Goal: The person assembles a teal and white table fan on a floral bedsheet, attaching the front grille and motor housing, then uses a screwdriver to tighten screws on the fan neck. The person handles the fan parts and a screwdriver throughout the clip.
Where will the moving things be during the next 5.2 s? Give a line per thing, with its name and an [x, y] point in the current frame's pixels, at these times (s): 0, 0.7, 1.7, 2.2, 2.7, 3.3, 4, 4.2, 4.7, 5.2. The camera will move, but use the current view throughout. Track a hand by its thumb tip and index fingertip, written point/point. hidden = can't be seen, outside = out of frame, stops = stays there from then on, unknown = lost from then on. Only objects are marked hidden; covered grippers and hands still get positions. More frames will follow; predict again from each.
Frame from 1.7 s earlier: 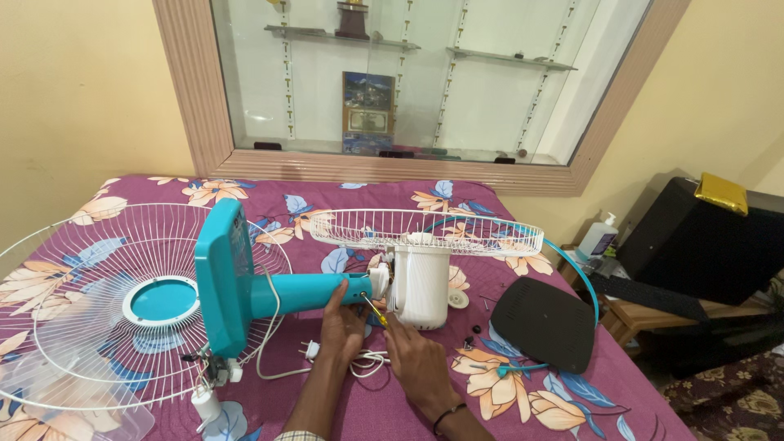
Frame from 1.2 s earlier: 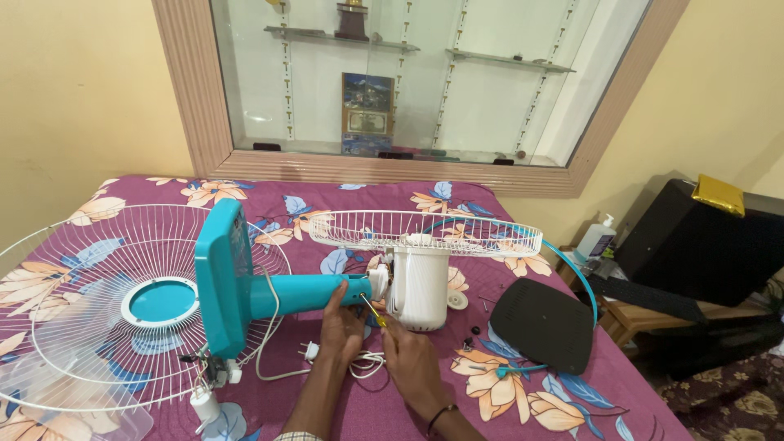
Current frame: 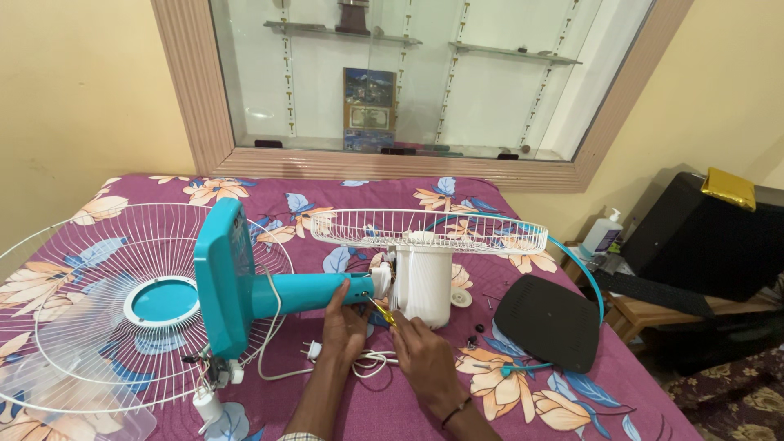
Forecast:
right hand: [392, 333]/[397, 311] [387, 326]/[388, 326] [395, 327]/[384, 342] [390, 342]/[389, 328] [394, 338]/[391, 313] [389, 331]/[394, 316] [405, 322]/[389, 329] [402, 328]/[402, 311] [391, 336]/[392, 313] [391, 335]/[394, 314]

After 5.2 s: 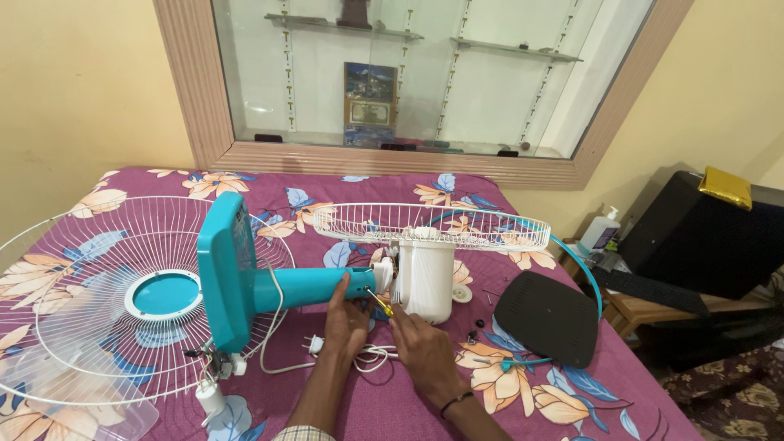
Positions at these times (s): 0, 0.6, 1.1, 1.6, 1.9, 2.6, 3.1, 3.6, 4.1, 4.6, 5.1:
right hand: [393, 328]/[395, 307] [395, 321]/[377, 324] [406, 313]/[389, 318] [402, 316]/[395, 302] [395, 318]/[398, 300] [400, 321]/[398, 296] [393, 325]/[391, 303] stops

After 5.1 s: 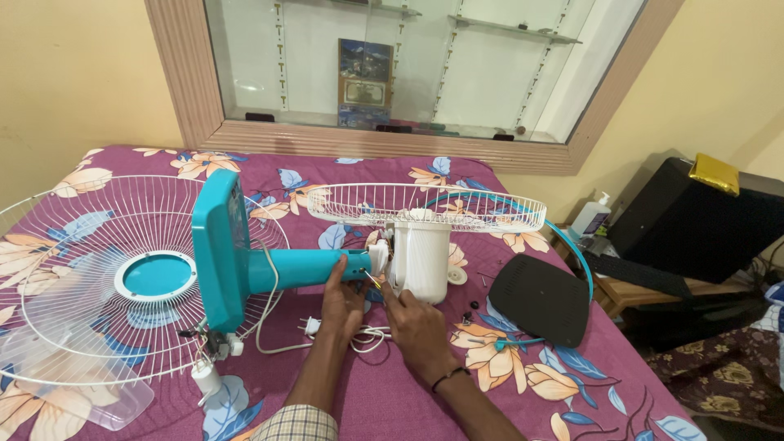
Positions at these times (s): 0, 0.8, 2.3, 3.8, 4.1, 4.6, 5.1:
right hand: [385, 306]/[384, 283] [387, 307]/[386, 284] [386, 300]/[372, 303] [385, 308]/[382, 286] [385, 307]/[385, 283] [383, 296]/[379, 282] [392, 298]/[374, 304]

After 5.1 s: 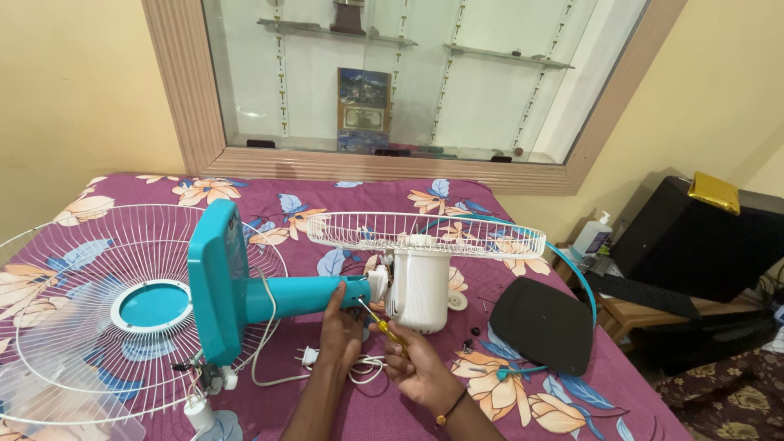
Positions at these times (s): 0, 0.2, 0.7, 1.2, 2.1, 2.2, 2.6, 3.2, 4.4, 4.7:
right hand: [392, 324]/[374, 330] [393, 327]/[385, 314] [385, 336]/[383, 313] [385, 329]/[383, 310] [387, 329]/[361, 336] [386, 334]/[360, 341] [388, 338]/[396, 321] [389, 334]/[391, 317] [381, 326]/[373, 339] [393, 327]/[372, 336]

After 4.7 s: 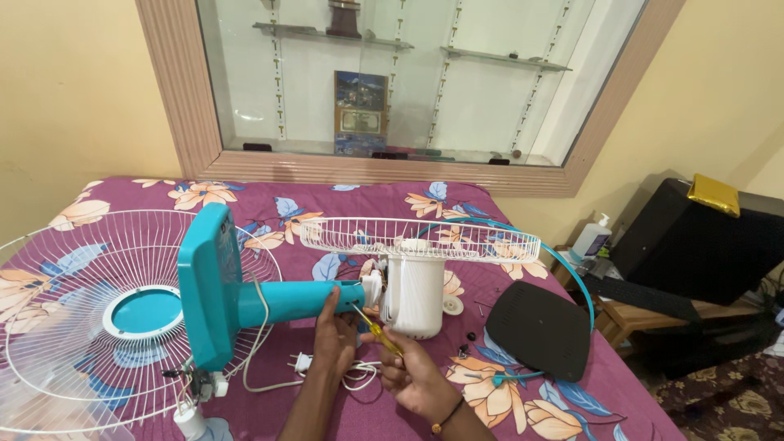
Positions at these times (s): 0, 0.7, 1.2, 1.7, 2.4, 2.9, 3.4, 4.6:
right hand: [388, 330]/[367, 340] [384, 342]/[384, 315] [382, 340]/[383, 315] [378, 340]/[381, 317] [388, 334]/[363, 343] [383, 344]/[383, 317] [380, 339]/[381, 312] [386, 336]/[381, 321]

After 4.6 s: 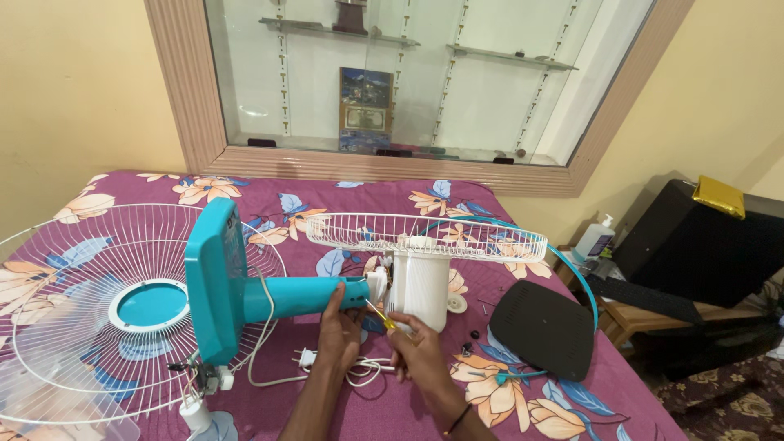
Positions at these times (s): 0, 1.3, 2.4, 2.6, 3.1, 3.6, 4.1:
right hand: [391, 333]/[386, 319] [384, 333]/[381, 310] [395, 326]/[377, 331] [395, 330]/[395, 310] [387, 337]/[383, 310] [381, 334]/[380, 307] [387, 328]/[368, 332]

